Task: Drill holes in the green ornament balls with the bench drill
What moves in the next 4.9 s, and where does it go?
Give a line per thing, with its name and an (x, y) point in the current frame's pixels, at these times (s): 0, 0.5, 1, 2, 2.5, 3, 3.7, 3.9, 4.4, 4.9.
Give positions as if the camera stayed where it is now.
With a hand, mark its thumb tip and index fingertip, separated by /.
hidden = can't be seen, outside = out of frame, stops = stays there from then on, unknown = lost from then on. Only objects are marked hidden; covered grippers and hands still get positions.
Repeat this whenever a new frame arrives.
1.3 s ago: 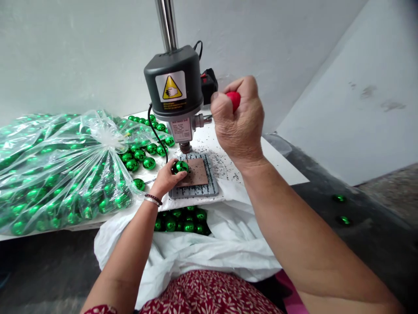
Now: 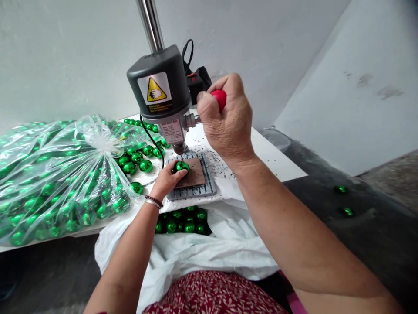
drill feed lever with red knob: (219, 100) (219, 100) (221, 120) (219, 151) (221, 96) (223, 98) (220, 104) stops
shiny green ornament ball: (182, 167) (187, 168) (191, 169) (191, 168) (189, 175) (163, 250) stops
shiny green ornament ball: hidden hidden hidden hidden hidden (143, 167) (149, 167) (158, 173) (174, 172) (181, 168)
left hand: (186, 171)/(183, 162) (192, 174)/(185, 160) (193, 175)/(187, 161) (193, 175)/(186, 162) (190, 184)/(185, 171) (149, 169)/(147, 163) (143, 159)/(151, 156) (151, 167)/(160, 164) (180, 172)/(179, 166) (187, 170)/(181, 162)
right hand: (198, 89)/(209, 99) (201, 91)/(209, 100) (205, 112)/(213, 119) (208, 147)/(211, 146) (203, 90)/(210, 97) (206, 100)/(212, 99) (201, 102)/(211, 103) (201, 103)/(210, 104) (201, 99)/(210, 105) (202, 98)/(209, 105)

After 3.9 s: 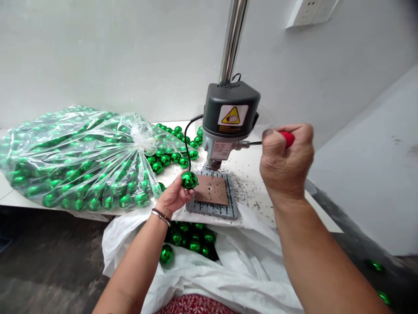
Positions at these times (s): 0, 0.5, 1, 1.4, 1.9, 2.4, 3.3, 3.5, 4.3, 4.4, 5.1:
drill feed lever with red knob: (286, 139) (285, 138) (284, 140) (285, 142) (283, 157) (274, 170) (286, 127) (287, 132) (286, 136) (286, 137) (285, 139)
shiny green ornament ball: (189, 180) (200, 184) (205, 182) (208, 184) (210, 185) (211, 184) (205, 206) (172, 265) stops
shiny green ornament ball: (160, 188) (160, 188) (160, 188) (160, 188) (160, 188) (160, 188) (160, 188) (160, 188) (165, 181) (170, 184) (199, 185)
left hand: (185, 172)/(190, 172) (208, 186)/(205, 179) (213, 186)/(207, 176) (217, 192)/(211, 178) (217, 192)/(212, 178) (216, 192)/(211, 177) (207, 219)/(208, 201) (195, 209)/(196, 198) (170, 186)/(167, 173) (170, 183)/(171, 175) (202, 184)/(199, 176)
right hand: (268, 133)/(273, 136) (269, 130)/(272, 136) (270, 129)/(270, 136) (269, 133)/(272, 139) (269, 149)/(271, 154) (261, 162)/(263, 164) (265, 122)/(274, 128) (266, 129)/(274, 131) (266, 132)/(277, 134) (265, 131)/(276, 134) (272, 128)/(274, 135)

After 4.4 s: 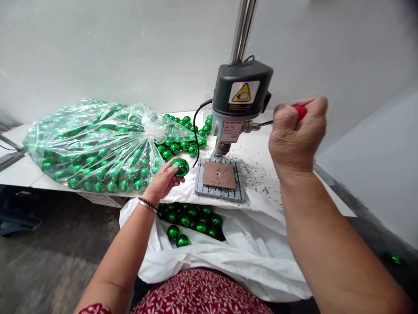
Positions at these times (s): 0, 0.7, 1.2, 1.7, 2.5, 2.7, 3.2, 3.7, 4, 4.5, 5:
drill feed lever with red knob: (299, 113) (297, 115) (298, 115) (296, 115) (296, 115) (296, 115) (297, 115) (295, 125) (294, 131) (287, 148) (297, 126)
shiny green ornament ball: (180, 167) (207, 169) (211, 172) (211, 167) (219, 168) (218, 166) (220, 168) stops
left hand: (180, 165)/(181, 160) (211, 169)/(207, 162) (214, 177)/(212, 165) (216, 170)/(209, 160) (225, 176)/(221, 162) (225, 170)/(221, 163) (225, 174)/(220, 164) (226, 176)/(220, 162) (226, 176)/(221, 162) (225, 177)/(219, 162) (224, 178)/(221, 166)
right hand: (277, 109)/(289, 110) (285, 103)/(286, 111) (285, 103)/(284, 112) (281, 105)/(284, 112) (283, 105)/(284, 112) (282, 105)/(283, 112) (283, 104)/(285, 113) (279, 117)/(284, 124) (279, 125)/(283, 129) (273, 141)/(275, 144) (279, 123)/(281, 127)

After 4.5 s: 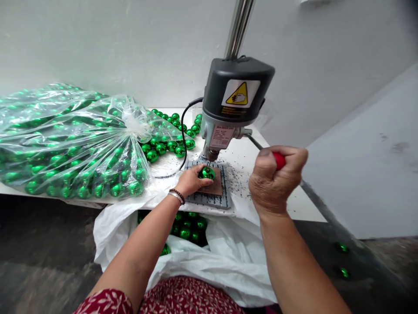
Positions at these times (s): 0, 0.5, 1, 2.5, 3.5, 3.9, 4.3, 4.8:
drill feed lever with red knob: (278, 160) (291, 137) (295, 126) (295, 131) (292, 133) stops
shiny green ornament ball: (208, 174) (206, 175) (201, 185) hidden hidden hidden hidden hidden
shiny green ornament ball: hidden hidden hidden (179, 166) (198, 171) stops
left hand: (211, 182)/(206, 165) (211, 183)/(208, 170) (203, 196)/(203, 180) (178, 161)/(181, 159) (203, 174)/(200, 166) (206, 180)/(204, 166) (208, 176)/(205, 165) (206, 173)/(204, 166)
right hand: (264, 152)/(266, 155) (273, 133)/(273, 137) (277, 121)/(281, 125) (276, 123)/(280, 126) (278, 121)/(278, 128) (277, 123)/(276, 128) (278, 122)/(277, 128) (281, 120)/(273, 126)

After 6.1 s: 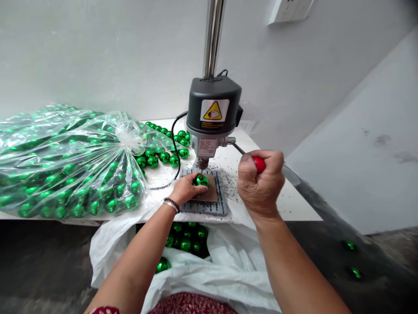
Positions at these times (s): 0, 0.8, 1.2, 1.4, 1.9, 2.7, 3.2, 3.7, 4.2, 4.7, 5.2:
drill feed lever with red knob: (258, 164) (262, 151) (267, 127) (269, 130) (266, 134) (268, 139) (266, 142) (265, 143) (265, 143) (265, 143) (265, 130)
shiny green ornament ball: (201, 182) (201, 181) (197, 200) (169, 254) stops
shiny green ornament ball: hidden hidden hidden hidden hidden hidden (164, 174) (162, 168) (185, 182) (194, 180) (196, 179)
left hand: (206, 189)/(203, 177) (206, 189)/(201, 176) (198, 212)/(199, 197) (187, 212)/(187, 196) (153, 185)/(155, 187) (150, 182)/(148, 174) (167, 180)/(164, 168) (168, 172)/(165, 162) (189, 187)/(186, 175) (199, 180)/(196, 176) (204, 182)/(199, 177)
right hand: (245, 156)/(248, 158) (247, 146)/(249, 148) (245, 124)/(255, 126) (247, 127)/(255, 128) (244, 130)/(255, 132) (247, 134)/(257, 137) (248, 137)/(255, 139) (247, 136)/(253, 138) (249, 135)/(255, 139) (249, 135)/(253, 138) (251, 120)/(254, 128)

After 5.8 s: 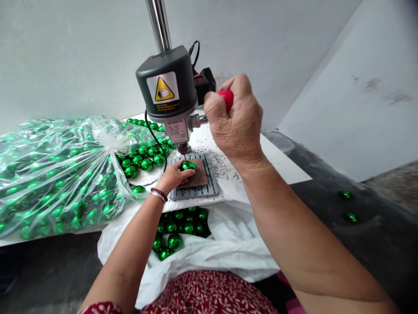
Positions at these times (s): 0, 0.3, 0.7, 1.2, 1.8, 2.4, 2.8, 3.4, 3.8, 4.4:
drill feed lever with red knob: (225, 99) (225, 100) (224, 96) (224, 95) (229, 112) (235, 123) (232, 137) (226, 155) (228, 104) (231, 112)
left hand: (195, 171)/(192, 166) (190, 168)/(188, 167) (188, 167)/(185, 160) (193, 171)/(188, 160) (194, 173)/(190, 163) (194, 174)/(192, 165) (194, 174)/(192, 165) (193, 174)/(192, 167) (193, 180)/(191, 168) (152, 174)/(147, 170)
right hand: (207, 91)/(220, 101) (207, 92)/(218, 100) (205, 89)/(216, 98) (205, 89)/(217, 96) (209, 107)/(219, 112) (216, 125)/(225, 124) (215, 136)/(222, 136) (213, 151)/(219, 150) (210, 103)/(221, 107) (210, 111)/(222, 111)

